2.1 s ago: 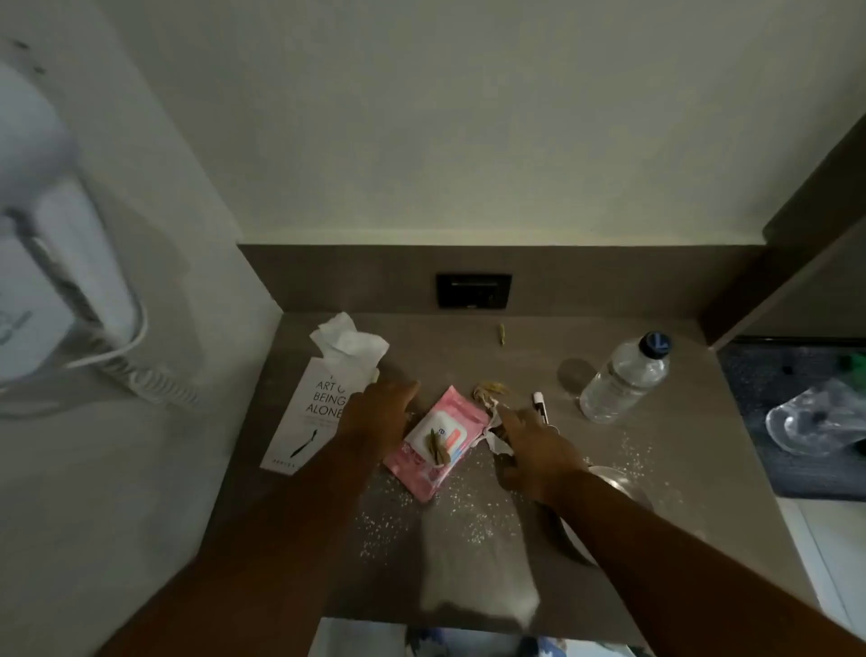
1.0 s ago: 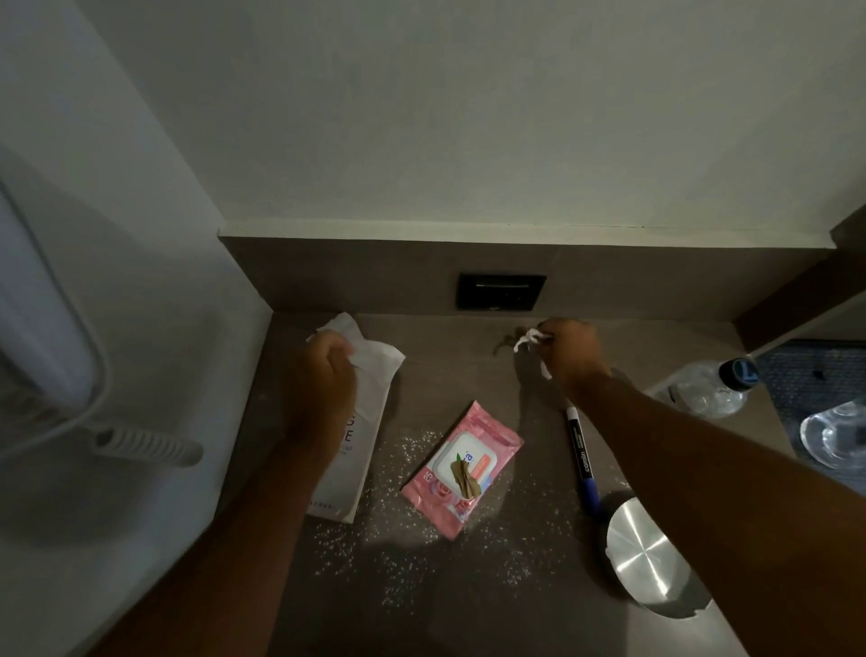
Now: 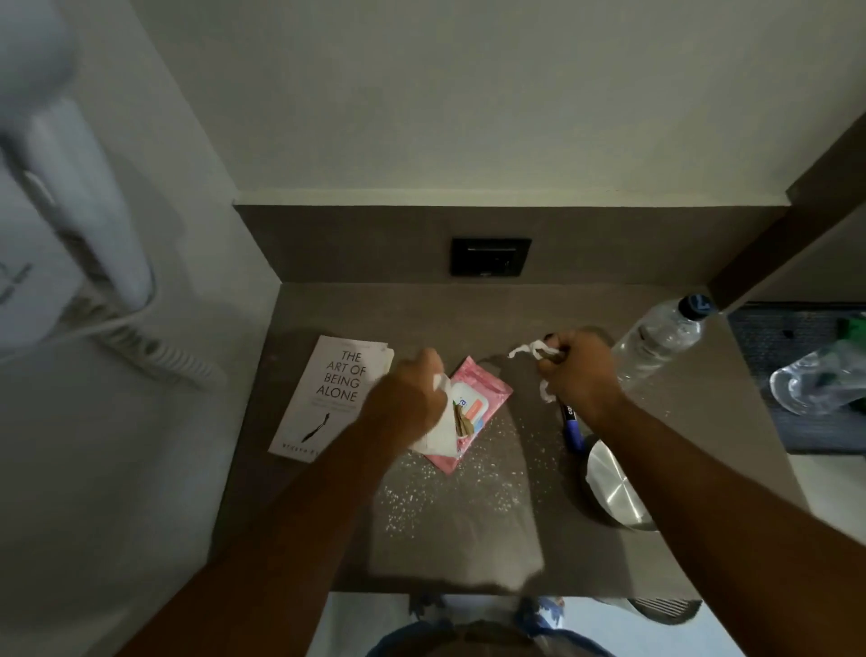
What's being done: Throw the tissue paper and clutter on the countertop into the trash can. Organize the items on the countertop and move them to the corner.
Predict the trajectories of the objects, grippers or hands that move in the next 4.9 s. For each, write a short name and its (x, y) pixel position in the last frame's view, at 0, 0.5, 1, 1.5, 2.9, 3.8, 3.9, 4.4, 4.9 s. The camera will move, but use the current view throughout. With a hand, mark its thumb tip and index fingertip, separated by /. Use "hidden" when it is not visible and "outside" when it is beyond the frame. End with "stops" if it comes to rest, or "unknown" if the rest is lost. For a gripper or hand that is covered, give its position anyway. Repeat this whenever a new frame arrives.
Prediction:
white tissue sheet: (436, 420) (453, 435) (490, 440) outside (693, 561) hidden hidden hidden hidden
twisted paper scraps and debris: (537, 352) (631, 412) (746, 455) outside hidden hidden hidden hidden hidden
white paperback book: (332, 398) (332, 398) (332, 398) (332, 398) (332, 398) (332, 398) (332, 398) (332, 398) (294, 345)
round steel ashtray: (624, 484) (624, 484) (624, 484) (624, 484) (624, 484) (624, 484) (624, 484) (622, 465) (422, 294)
left hand: (445, 384)/(441, 368) (454, 406)/(441, 395) (497, 414)/(493, 409) outside (701, 607)/(688, 565) (618, 586)/(582, 528) (544, 542)/(514, 490) (351, 459)/(330, 423) (334, 392)/(305, 370)
right hand: (544, 365)/(542, 363) (626, 426)/(632, 424) (731, 470)/(748, 477) outside (721, 608)/(709, 575) (742, 619)/(728, 536) (679, 582)/(664, 511) (599, 508)/(593, 500) (434, 363)/(429, 348)

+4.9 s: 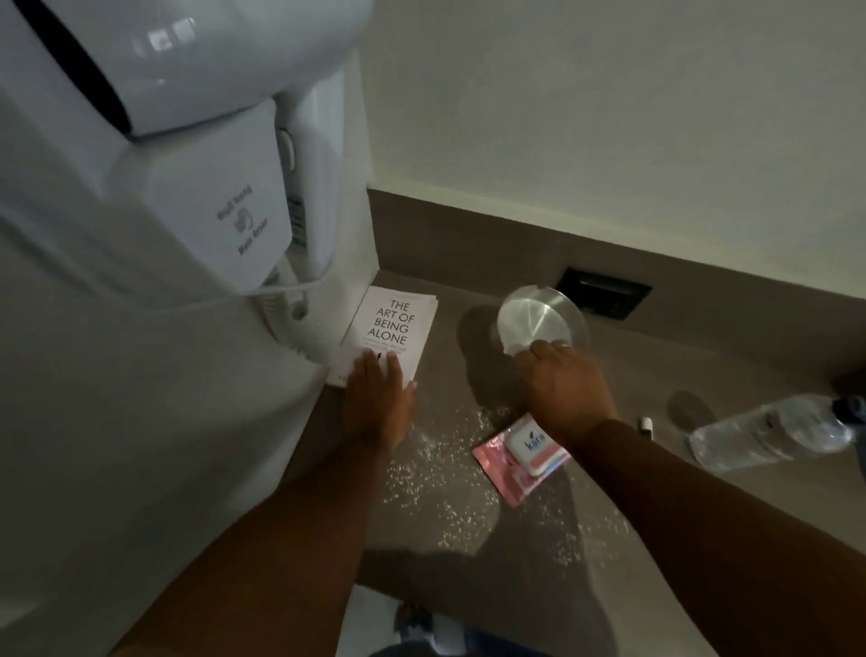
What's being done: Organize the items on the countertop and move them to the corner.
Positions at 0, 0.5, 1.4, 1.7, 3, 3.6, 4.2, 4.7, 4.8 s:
white paperback book: (387, 335) (381, 327) (417, 316) (417, 316) (417, 316) (417, 316) (417, 316) hidden hidden
round steel ashtray: (540, 321) (401, 281) (396, 289) stops
pink wet wipes pack: (525, 454) (525, 454) (547, 438) (485, 397) (413, 356) (366, 343) stops
marker with blue cap: (647, 428) (645, 443) (640, 473) (614, 430) (393, 296) stops
clear water bottle with dark cap: (771, 433) (771, 433) (771, 433) (771, 433) (771, 433) (772, 441) (650, 353) (479, 268) (468, 265)
left hand: (412, 390)/(388, 361) (422, 362)/(383, 330) (551, 485)/(540, 406) (475, 432)/(485, 355) (372, 365)/(370, 327) (780, 488)/(741, 390) (690, 392)/(659, 347) (495, 282)/(473, 253) (487, 275)/(464, 251)
right hand: (531, 394)/(529, 377) (433, 326)/(427, 322) (640, 460)/(663, 421) (613, 417)/(622, 403) (426, 257)/(436, 266) (861, 389)/(862, 352) (705, 335)/(695, 324) (489, 225)/(487, 210) (478, 224)/(476, 211)

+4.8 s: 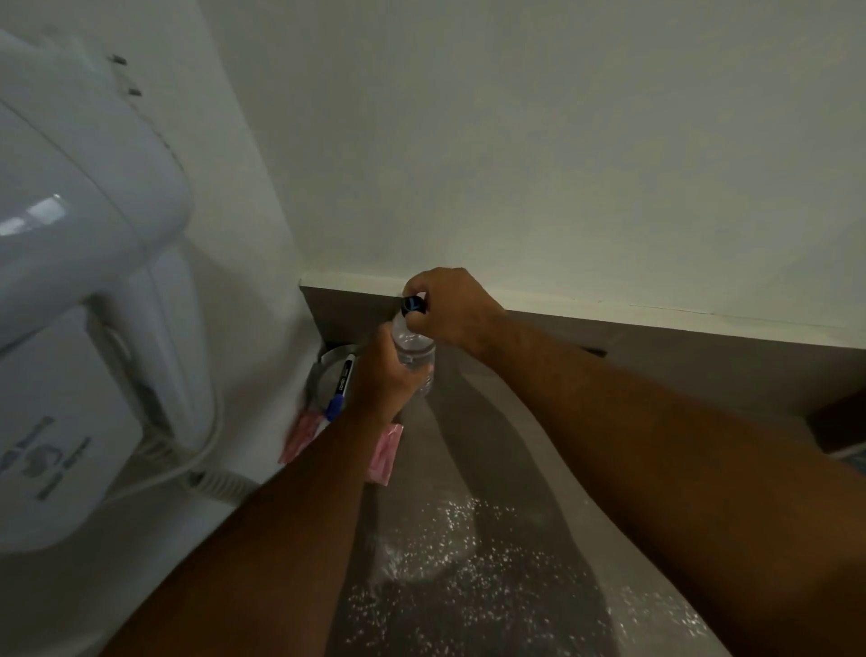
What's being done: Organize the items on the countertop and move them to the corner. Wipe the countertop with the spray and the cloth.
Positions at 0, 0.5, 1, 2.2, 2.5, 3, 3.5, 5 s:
left hand: (433, 358)/(406, 335) (429, 366)/(396, 335) (427, 366)/(394, 336) (696, 533)/(676, 470) (806, 533)/(776, 466) (799, 519)/(765, 455) (800, 525)/(763, 460) (343, 650)/(292, 599)
right hand: (408, 317)/(406, 302) (400, 319)/(400, 309) (401, 324)/(400, 318) (812, 586)/(822, 539) outside outside outside outside

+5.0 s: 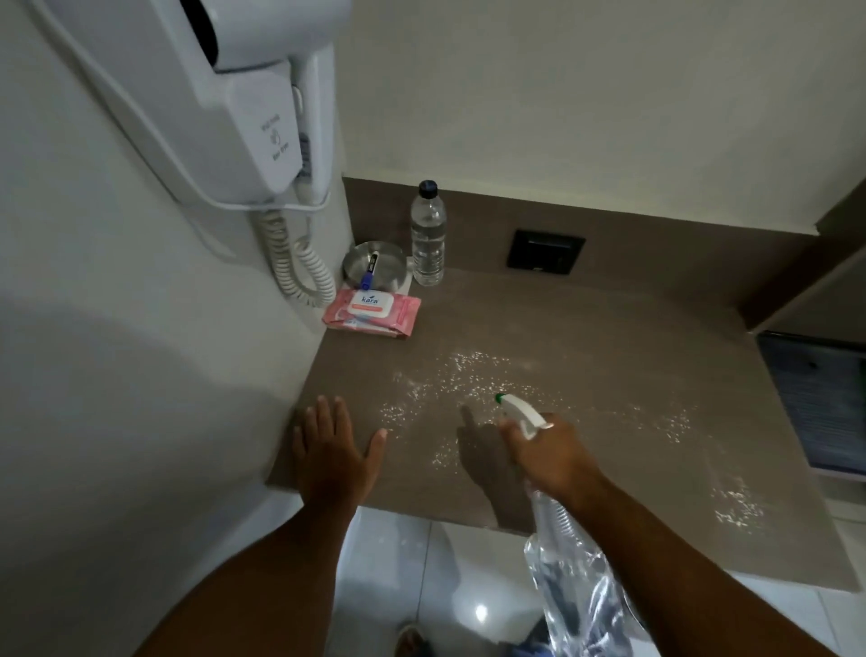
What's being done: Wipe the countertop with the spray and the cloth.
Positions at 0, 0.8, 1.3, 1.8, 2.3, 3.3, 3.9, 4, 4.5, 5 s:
clear spray bottle with green and white nozzle: (566, 549) (833, 514) outside outside outside stops
green cloth: outside outside outside outside outside outside (720, 401) (699, 372) (694, 433) (678, 493)
left hand: (381, 437)/(338, 411) (478, 391)/(435, 363) (712, 358)/(683, 321) (712, 355)/(683, 320) (710, 357)/(678, 323) (704, 358)/(677, 323) (564, 327)/(544, 299) (557, 329)/(540, 300) (561, 328)/(546, 300) (565, 330)/(550, 303)
right hand: (499, 421)/(510, 440) (800, 342)/(812, 379) outside outside outside outside (707, 367)/(723, 344) (693, 345)/(708, 323) (703, 407)/(717, 389) (664, 471)/(671, 438)

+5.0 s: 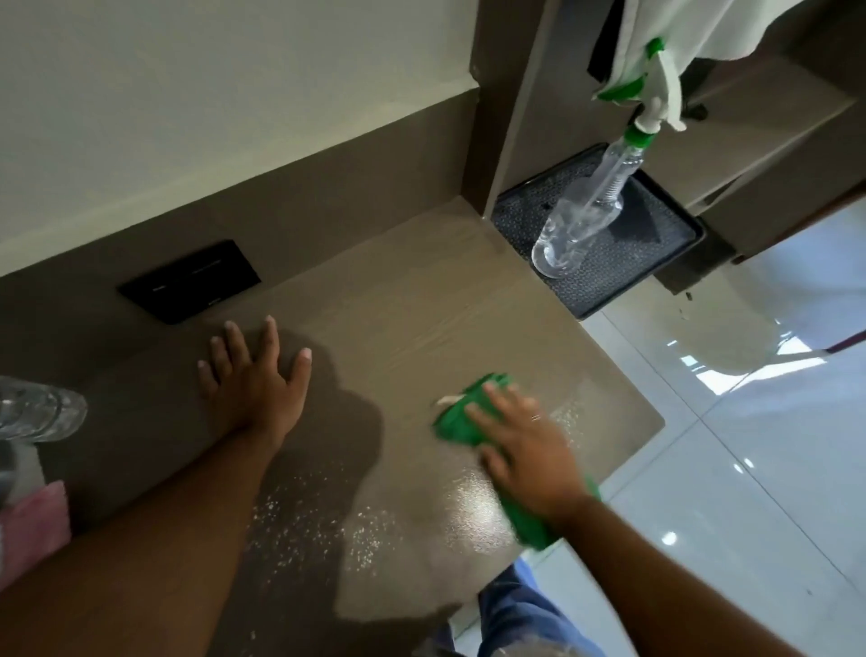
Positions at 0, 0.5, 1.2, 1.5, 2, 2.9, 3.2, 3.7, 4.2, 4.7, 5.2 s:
green cloth: (506, 458) (494, 490) (446, 266) (412, 359) (416, 337) (410, 455) outside (534, 471) (269, 347) (325, 507) (256, 601)
left hand: (301, 354)/(265, 325) (299, 350)/(262, 323) (296, 350)/(258, 322) (297, 348)/(259, 321) (226, 466)/(174, 444) outside outside outside outside outside outside
right hand: (484, 448)/(472, 403) (448, 499)/(450, 446) (431, 250)/(435, 219) (384, 394)/(368, 354) (389, 326)/(382, 292) (361, 475)/(355, 421) outside (490, 477)/(500, 422) (233, 350)/(235, 303) (297, 515)/(264, 470) outside/(200, 600)

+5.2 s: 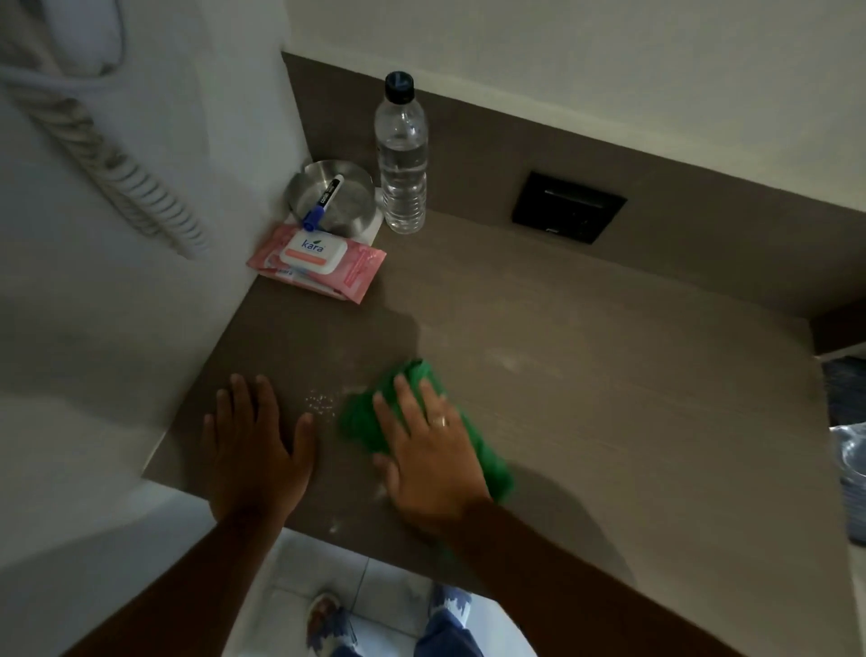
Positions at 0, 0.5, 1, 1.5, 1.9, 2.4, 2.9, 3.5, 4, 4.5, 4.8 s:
green cloth: (419, 440) (451, 369) (478, 410) (389, 390) (231, 423) (336, 457) (556, 561) (403, 496) (269, 333) (274, 349) (238, 397)
left hand: (304, 416)/(254, 383) (302, 417)/(254, 381) (297, 418)/(257, 382) (435, 382)/(364, 340) (263, 417)/(238, 376) (353, 495)/(340, 433) (546, 639)/(557, 573) (431, 553)/(420, 485) (299, 325)/(266, 290) (302, 352)/(281, 306) (258, 406)/(234, 360)
right hand: (378, 460)/(386, 402) (396, 359)/(412, 315) (436, 400)/(444, 354) (477, 385)/(484, 347) (474, 399)/(486, 354) (485, 393)/(485, 355) (508, 377)/(494, 345) (482, 387)/(475, 348) stops

